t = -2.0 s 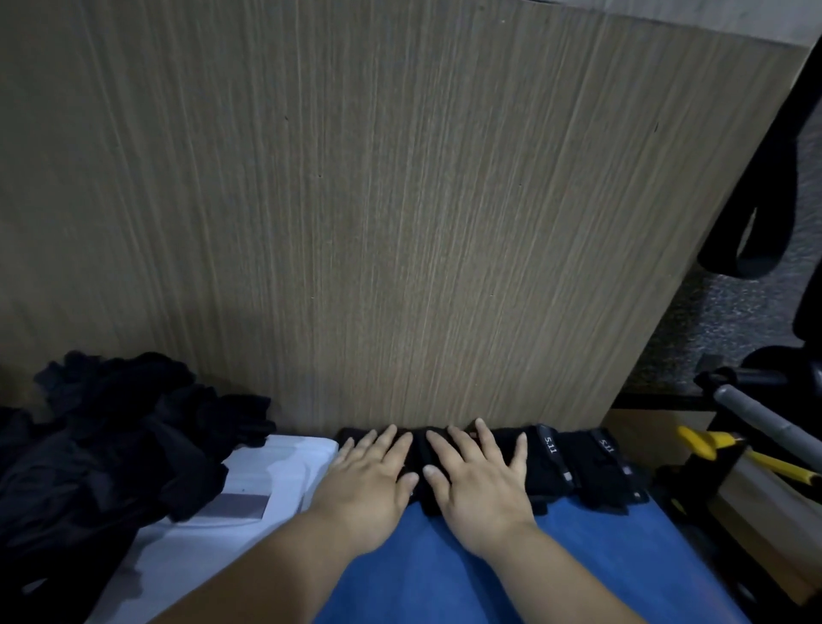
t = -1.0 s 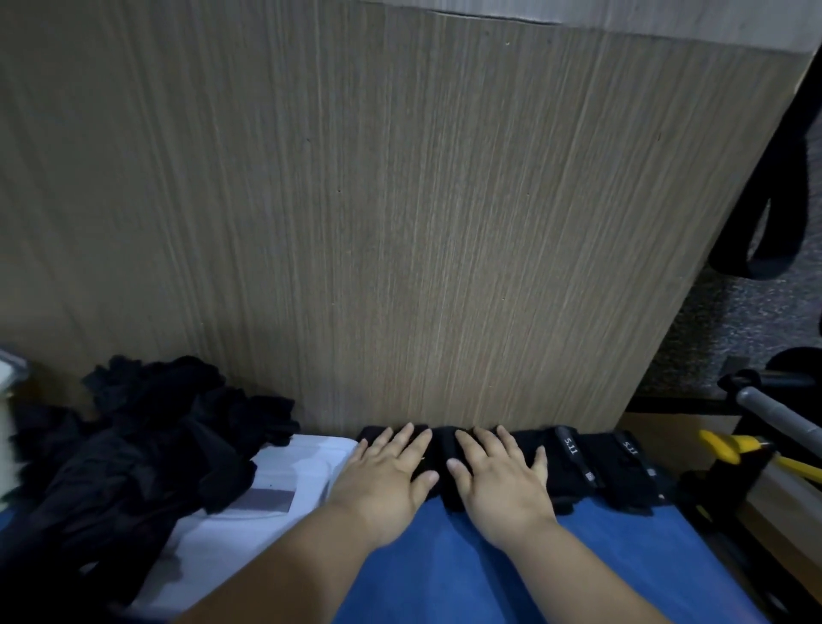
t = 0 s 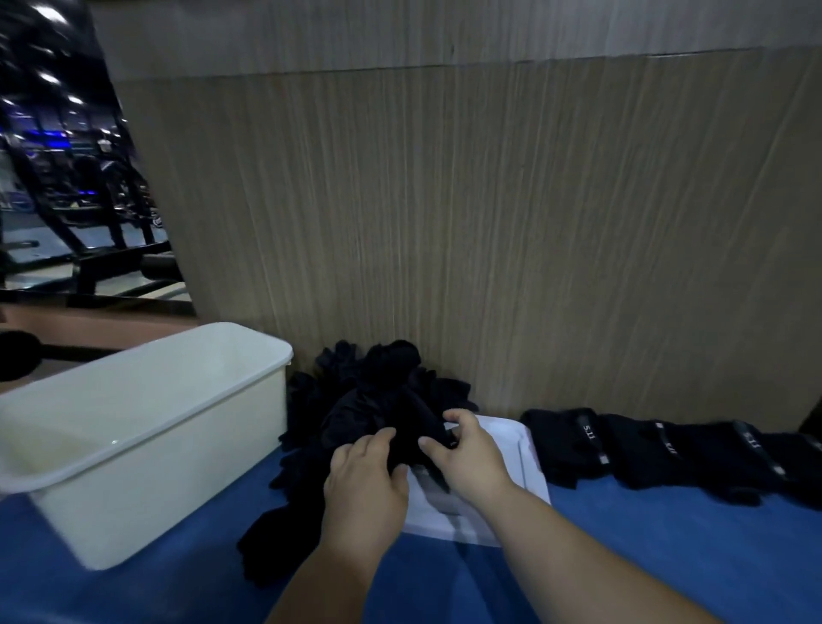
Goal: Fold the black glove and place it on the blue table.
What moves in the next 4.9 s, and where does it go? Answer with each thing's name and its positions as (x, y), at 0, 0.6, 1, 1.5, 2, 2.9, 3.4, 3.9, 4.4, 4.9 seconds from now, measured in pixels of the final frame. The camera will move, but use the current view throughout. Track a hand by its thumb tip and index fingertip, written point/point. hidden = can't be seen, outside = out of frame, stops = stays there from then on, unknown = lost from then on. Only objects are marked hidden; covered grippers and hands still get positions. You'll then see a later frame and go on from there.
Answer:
black fingerless glove: (417, 419) (477, 439) (634, 514) (751, 548) (766, 552) (762, 534) (746, 569) (733, 539) (714, 515) (750, 568)
left hand: (401, 449)/(390, 414) (456, 460)/(452, 431) (617, 542)/(615, 516) (716, 559)/(690, 551) (712, 537)/(699, 547) (700, 517)/(700, 527) (708, 533)/(712, 549) (676, 499)/(695, 495) (668, 498)/(673, 473) (678, 480)/(709, 497)
right hand: (421, 436)/(440, 411) (501, 444)/(504, 458) (629, 505)/(637, 513) (775, 570)/(728, 532) (747, 567)/(755, 551) (743, 561)/(772, 566) (769, 581)/(750, 562) (748, 541)/(781, 544) (782, 563)/(781, 532) (757, 562)/(733, 531)

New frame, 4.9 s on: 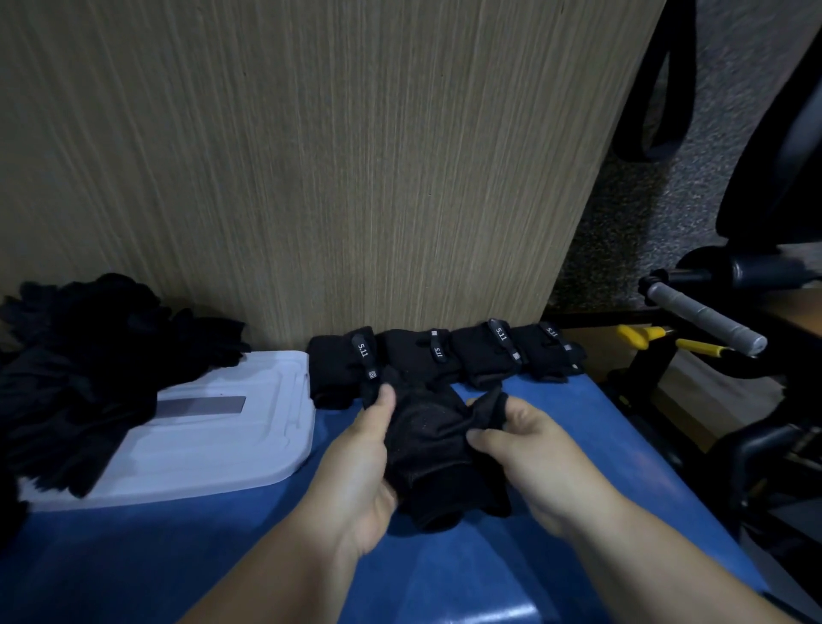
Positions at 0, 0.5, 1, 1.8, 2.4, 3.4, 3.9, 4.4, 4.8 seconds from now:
black fingerless glove: (439, 450) (457, 473) (461, 478) (459, 479) (462, 480) (527, 458) (543, 456) (544, 460) (563, 454)
left hand: (400, 383)/(433, 392) (424, 427)/(399, 388) (453, 471)/(448, 427) (445, 473)/(470, 444) (447, 478)/(462, 438) (522, 470)/(515, 418) (565, 475)/(539, 422) (494, 503)/(467, 421) (291, 515)/(275, 450)
right hand: (467, 440)/(454, 418) (471, 443)/(491, 432) (468, 464)/(489, 437) (467, 453)/(490, 456) (467, 447)/(463, 403) (543, 422)/(558, 421) (559, 440)/(554, 398) (546, 416)/(545, 370) (343, 468)/(335, 463)

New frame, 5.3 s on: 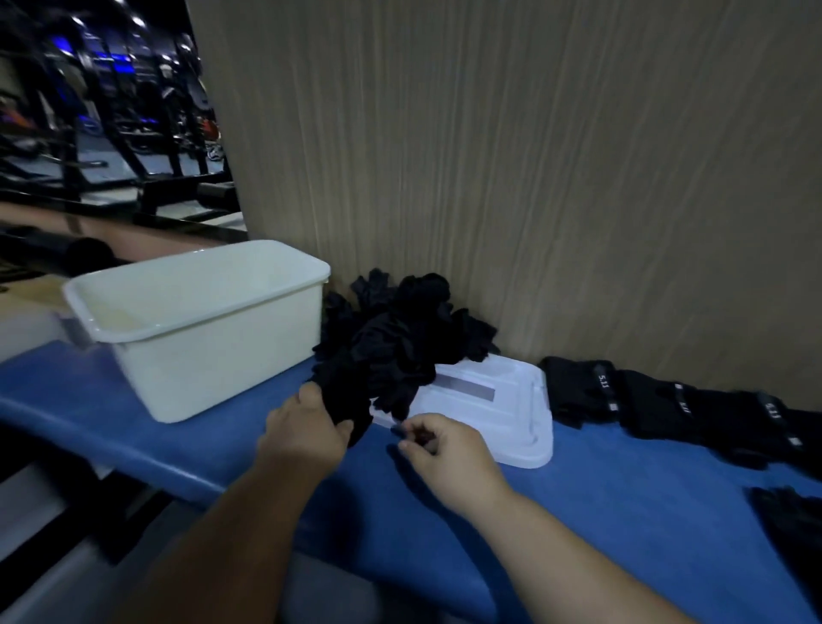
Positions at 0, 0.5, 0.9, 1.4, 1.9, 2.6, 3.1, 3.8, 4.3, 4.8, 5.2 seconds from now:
black fingerless glove: (342, 405) (426, 442) (587, 452) (700, 487) (698, 487) (712, 486) (693, 476) (686, 476) (666, 460) (697, 476) (682, 503)
left hand: (348, 416)/(311, 393) (425, 433)/(421, 425) (589, 440)/(605, 427) (721, 493)/(733, 482) (683, 465)/(685, 466) (707, 476)/(689, 483) (677, 460)/(655, 469) (687, 450)/(689, 475) (652, 432)/(623, 422) (665, 426)/(660, 463) (669, 471)/(621, 435)
right hand: (398, 440)/(396, 427) (431, 422)/(450, 435) (624, 450)/(634, 442) (730, 484)/(763, 497) (728, 484)/(778, 482) (738, 475)/(769, 488) (717, 483)/(751, 476) (726, 484)/(744, 475) (757, 474)/(718, 457) (736, 501)/(717, 457) (710, 487)/(715, 474)

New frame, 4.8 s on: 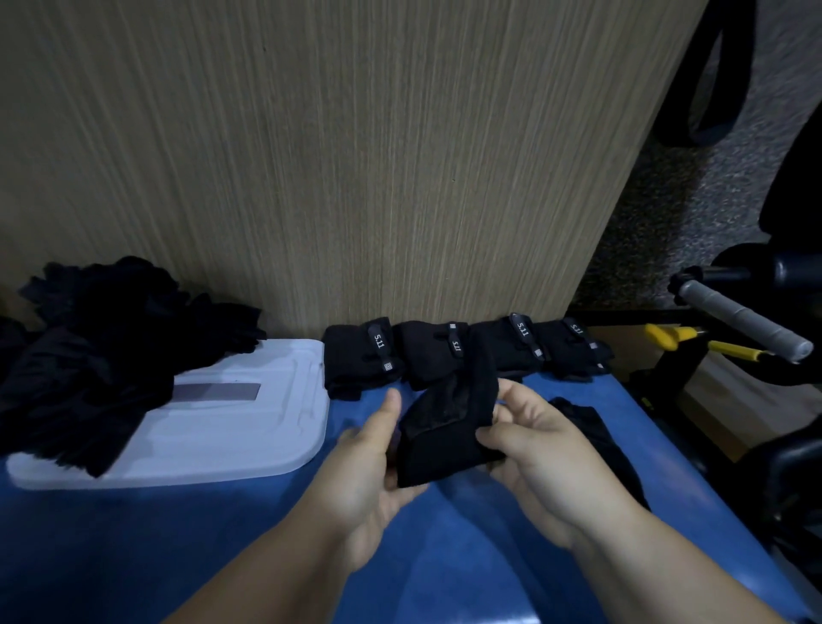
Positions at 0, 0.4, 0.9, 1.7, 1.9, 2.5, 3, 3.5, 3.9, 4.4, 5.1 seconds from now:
black fingerless glove: (604, 444) (604, 444) (604, 444) (604, 444) (604, 444) (579, 465) (566, 457) (493, 468) (489, 465) (476, 456) (479, 467)
black fingerless glove: (448, 422) (442, 454) (456, 464) (452, 474) (455, 475) (489, 481) (489, 480) (458, 535) stops
left hand: (402, 386)/(421, 418) (423, 427)/(385, 400) (439, 428)/(403, 366) (441, 447)/(456, 414) (454, 471)/(466, 421) (470, 477)/(488, 434) (472, 476)/(487, 432) (418, 406)/(439, 424) (462, 440)/(441, 406) (435, 411)/(406, 360) (461, 437)/(481, 407)
right hand: (474, 440)/(452, 402) (451, 434)/(458, 417) (483, 430)/(497, 392) (471, 467)/(454, 458) (470, 469)/(453, 456) (591, 459)/(641, 486) (561, 435)/(556, 418) (510, 434)/(495, 410) (509, 447)/(517, 440) (498, 446)/(514, 437) (497, 433)/(493, 404)

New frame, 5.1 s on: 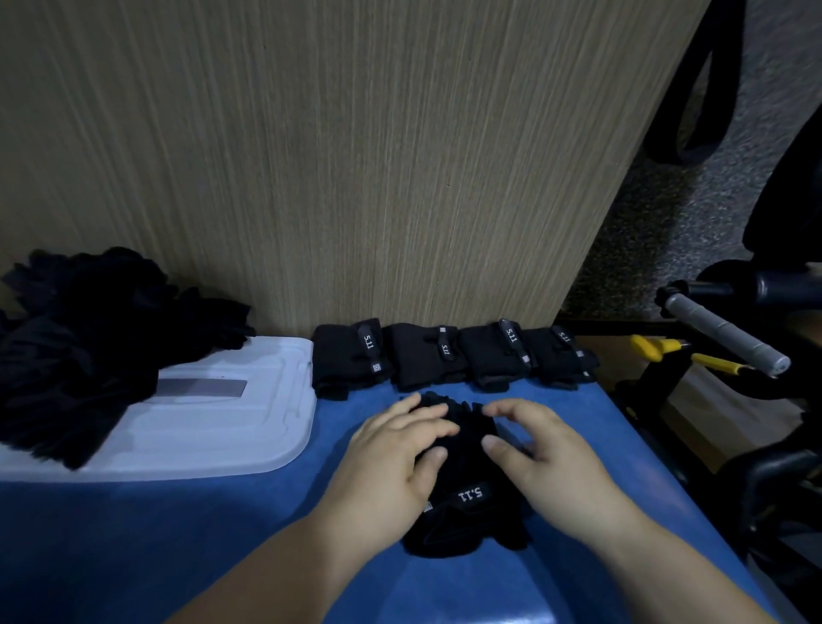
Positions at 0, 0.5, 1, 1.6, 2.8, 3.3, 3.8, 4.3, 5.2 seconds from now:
black fingerless glove: (462, 470) (454, 476) (455, 469) (449, 466) (451, 446) (442, 458) (434, 463) (437, 466) (401, 406)
black fingerless glove: (443, 542) (447, 546) (446, 542) (443, 534) (450, 462) (442, 468) (430, 474) (431, 479) (398, 423)
left hand: (446, 440)/(467, 411) (444, 473)/(448, 424) (411, 465)/(431, 409) (401, 503)/(448, 466) (417, 426)/(399, 382) (440, 456)/(430, 397) (397, 423)/(385, 388) (417, 439)/(392, 395) (378, 390)/(357, 359)
right hand: (482, 437)/(479, 408) (471, 478)/(457, 428) (509, 459)/(491, 416) (500, 507)/(469, 461) (487, 434)/(502, 434) (458, 462)/(445, 405) (457, 454)/(464, 446) (453, 467)/(476, 477) (417, 403)/(422, 401)

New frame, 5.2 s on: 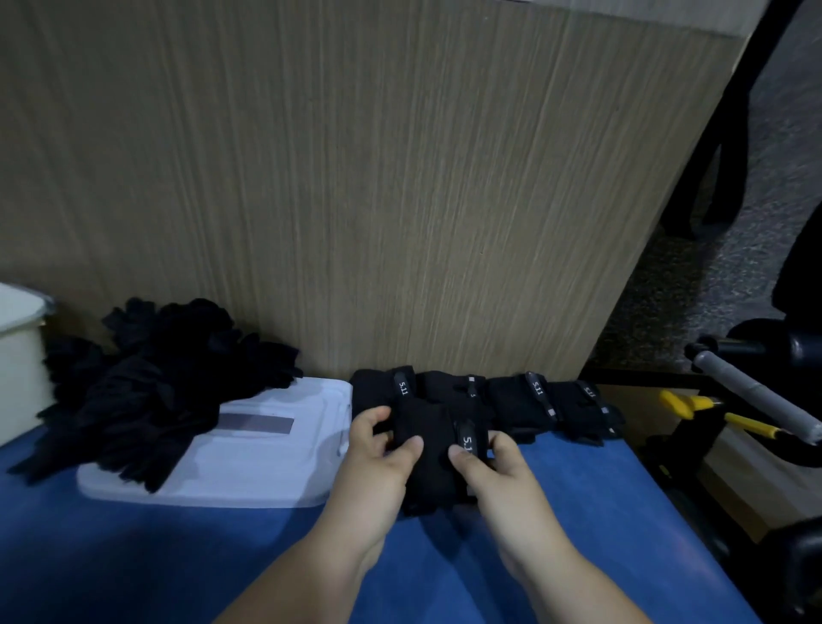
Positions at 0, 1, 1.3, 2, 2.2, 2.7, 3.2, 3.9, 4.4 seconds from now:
black fingerless glove: (434, 453) (394, 386) (390, 393) (386, 392) (378, 389) stops
black fingerless glove: (432, 468) (392, 397) (390, 401) (387, 403) (376, 401) stops
black fingerless glove: (195, 323) (195, 323) (195, 323) (195, 323) (195, 323) (195, 323) (197, 330) (227, 340) (382, 456)
left hand: (415, 436)/(396, 406) (375, 373)/(383, 348) (382, 384)/(381, 363) (374, 383)/(369, 362) (340, 383)/(333, 357) (160, 407)/(145, 373) (165, 382)/(148, 338) (160, 363)/(157, 334) (354, 457)/(364, 438)
right hand: (449, 451)/(454, 449) (396, 388)/(400, 360) (399, 386)/(396, 356) (394, 379)/(398, 356) (396, 364)/(397, 346) (241, 422)/(242, 400) (185, 326)/(206, 289) (219, 341)/(224, 342) (389, 478)/(384, 466)

